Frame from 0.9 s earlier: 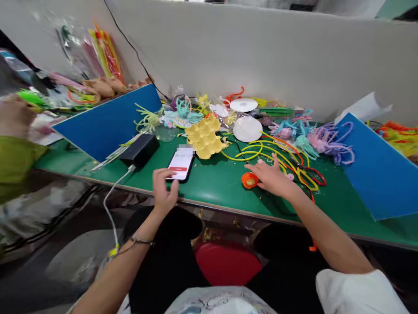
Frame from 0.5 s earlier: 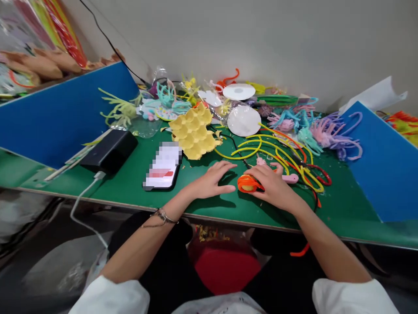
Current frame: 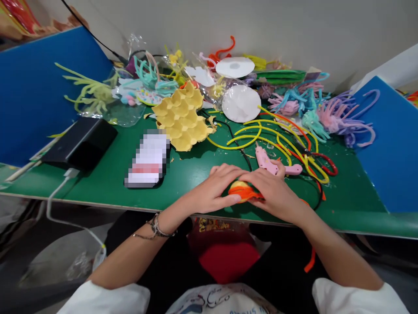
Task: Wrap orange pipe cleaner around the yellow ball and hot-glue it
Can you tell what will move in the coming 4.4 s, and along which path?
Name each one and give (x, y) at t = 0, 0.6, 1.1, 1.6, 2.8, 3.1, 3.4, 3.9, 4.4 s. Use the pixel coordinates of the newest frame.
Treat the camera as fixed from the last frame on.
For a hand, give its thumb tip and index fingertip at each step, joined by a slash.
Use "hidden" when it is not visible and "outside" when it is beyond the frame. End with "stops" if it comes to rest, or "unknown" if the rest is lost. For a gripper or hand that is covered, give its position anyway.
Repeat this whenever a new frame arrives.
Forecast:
yellow ball wrapped in orange pipe cleaner: (240, 189) (241, 193) (236, 189) (236, 190) (235, 190) (233, 186) (232, 186) (231, 190) (231, 185)
left hand: (246, 200)/(252, 179) (245, 201)/(251, 172) (235, 191)/(245, 167) (233, 187)/(245, 179) (229, 188)/(243, 184) (229, 185)/(240, 179) (228, 186)/(239, 178) (230, 186)/(237, 182) (231, 179)/(234, 174)
right hand: (246, 193)/(237, 182) (248, 193)/(238, 186) (246, 192)/(239, 173) (247, 189)/(244, 193) (247, 186)/(240, 190) (245, 192)/(236, 192) (246, 191)/(237, 190) (244, 191)/(234, 192) (246, 188)/(237, 186)

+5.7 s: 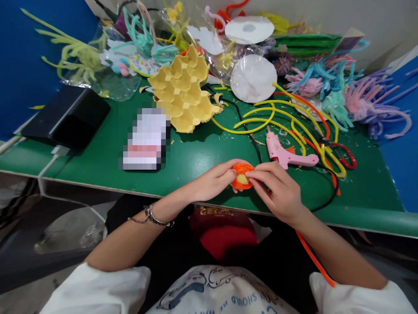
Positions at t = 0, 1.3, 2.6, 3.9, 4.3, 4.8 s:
yellow ball wrapped in orange pipe cleaner: (242, 176) (242, 168) (237, 152) stops
pink hot glue gun: (283, 154) (281, 156) (347, 160) (302, 167) stops
left hand: (243, 172)/(250, 173) (240, 162)/(252, 163) (233, 153)/(239, 147) (239, 161)/(245, 144) stops
right hand: (252, 179)/(242, 176) (290, 159)/(286, 143) (299, 163)/(311, 152) (277, 172)/(290, 168) (277, 171)/(290, 170) (278, 170)/(294, 173)

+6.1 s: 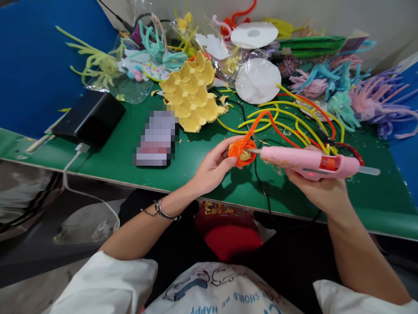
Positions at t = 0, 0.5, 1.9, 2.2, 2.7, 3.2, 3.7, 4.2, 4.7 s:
yellow ball wrapped in orange pipe cleaner: (242, 153) (241, 151) (242, 144) (242, 144) (243, 145) (241, 149) (234, 153) (222, 142) (226, 148)
pink hot glue gun: (310, 163) (313, 163) (337, 143) (306, 146) (287, 160) (291, 162) stops
left hand: (240, 157)/(248, 140) (238, 155)/(243, 138) (236, 164)/(232, 143) (235, 171)/(232, 135) (245, 159)/(239, 127) (243, 161)/(238, 124) (233, 161)/(237, 139) (217, 148)/(224, 125) (220, 153)/(228, 132)
right hand: (285, 163)/(301, 171) (288, 166)/(305, 172) (308, 148)/(310, 148) (305, 151)/(305, 147) (295, 167)/(292, 156) (300, 151)/(290, 135) (253, 139)/(245, 139) (252, 111)/(248, 117) (262, 84)/(261, 91)

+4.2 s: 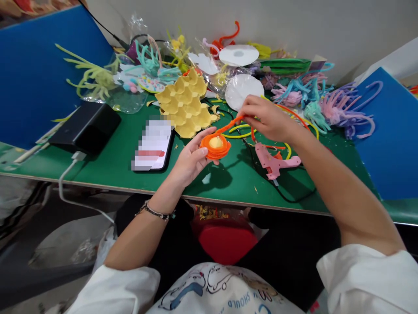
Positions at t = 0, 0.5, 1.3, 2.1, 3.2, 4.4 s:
yellow ball wrapped in orange pipe cleaner: (216, 145) (219, 151) (213, 148) (211, 148) (201, 150) (181, 144)
pink hot glue gun: (272, 162) (272, 162) (272, 162) (272, 162) (262, 149) (276, 146)
left hand: (212, 149)/(217, 130) (215, 154)/(221, 136) (208, 148)/(217, 135) (209, 150)/(216, 132) (201, 151)/(212, 125) (172, 139)/(189, 115)
right hand: (240, 118)/(237, 124) (247, 96)/(247, 101) (240, 54)/(246, 68) outside/(307, 9) (279, 152)/(274, 146) (289, 154)/(286, 147)

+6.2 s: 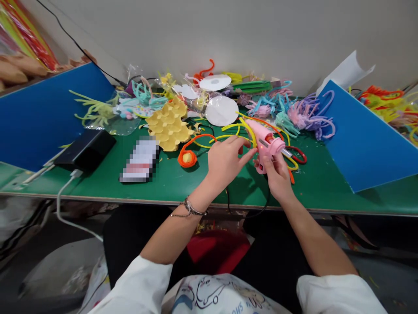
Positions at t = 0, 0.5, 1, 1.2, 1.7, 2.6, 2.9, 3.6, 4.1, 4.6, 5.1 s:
yellow ball wrapped in orange pipe cleaner: (187, 159) (187, 159) (187, 159) (187, 159) (184, 160) (175, 174) (182, 175) (185, 176) stops
pink hot glue gun: (267, 144) (273, 142) (292, 138) (280, 140) (254, 164) (226, 161) stops
yellow pipe cleaner: (251, 133) (234, 112) hidden hidden hidden hidden hidden hidden hidden hidden hidden
left hand: (255, 148)/(247, 149) (230, 129)/(228, 133) (238, 107)/(238, 103) (205, 124)/(203, 128) (195, 174)/(186, 151) (196, 186)/(200, 162) (199, 188)/(202, 165) (203, 187)/(203, 166) (192, 173)/(205, 168) (194, 175)/(201, 169) (192, 177)/(197, 171)
right hand: (263, 155)/(259, 150) (269, 149)/(268, 153) (288, 144)/(288, 150) (275, 154)/(278, 151) (263, 168)/(261, 164) (210, 161)/(202, 156) (217, 161)/(211, 163) (208, 166)/(205, 169) (212, 165)/(208, 169) (211, 170)/(206, 172) (206, 176)/(196, 177)

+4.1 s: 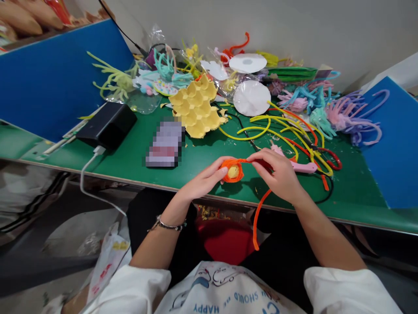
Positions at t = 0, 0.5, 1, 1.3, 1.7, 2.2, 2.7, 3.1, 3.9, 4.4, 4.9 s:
left hand: (232, 168)/(237, 162) (228, 169)/(233, 162) (225, 171)/(228, 164) (226, 172)/(228, 162) (227, 168)/(234, 163) (228, 169)/(240, 166) (236, 172)/(244, 170) (237, 173)/(241, 173) (230, 174)/(240, 161) stops
right hand: (252, 162)/(246, 165) (252, 167)/(245, 168) (245, 173)/(234, 172) (248, 170)/(235, 171) (246, 172)/(233, 169) (246, 174)/(228, 171) (248, 173)/(230, 172) (246, 174)/(239, 172) (242, 177)/(233, 178) (245, 175)/(237, 174) (248, 170)/(242, 170)

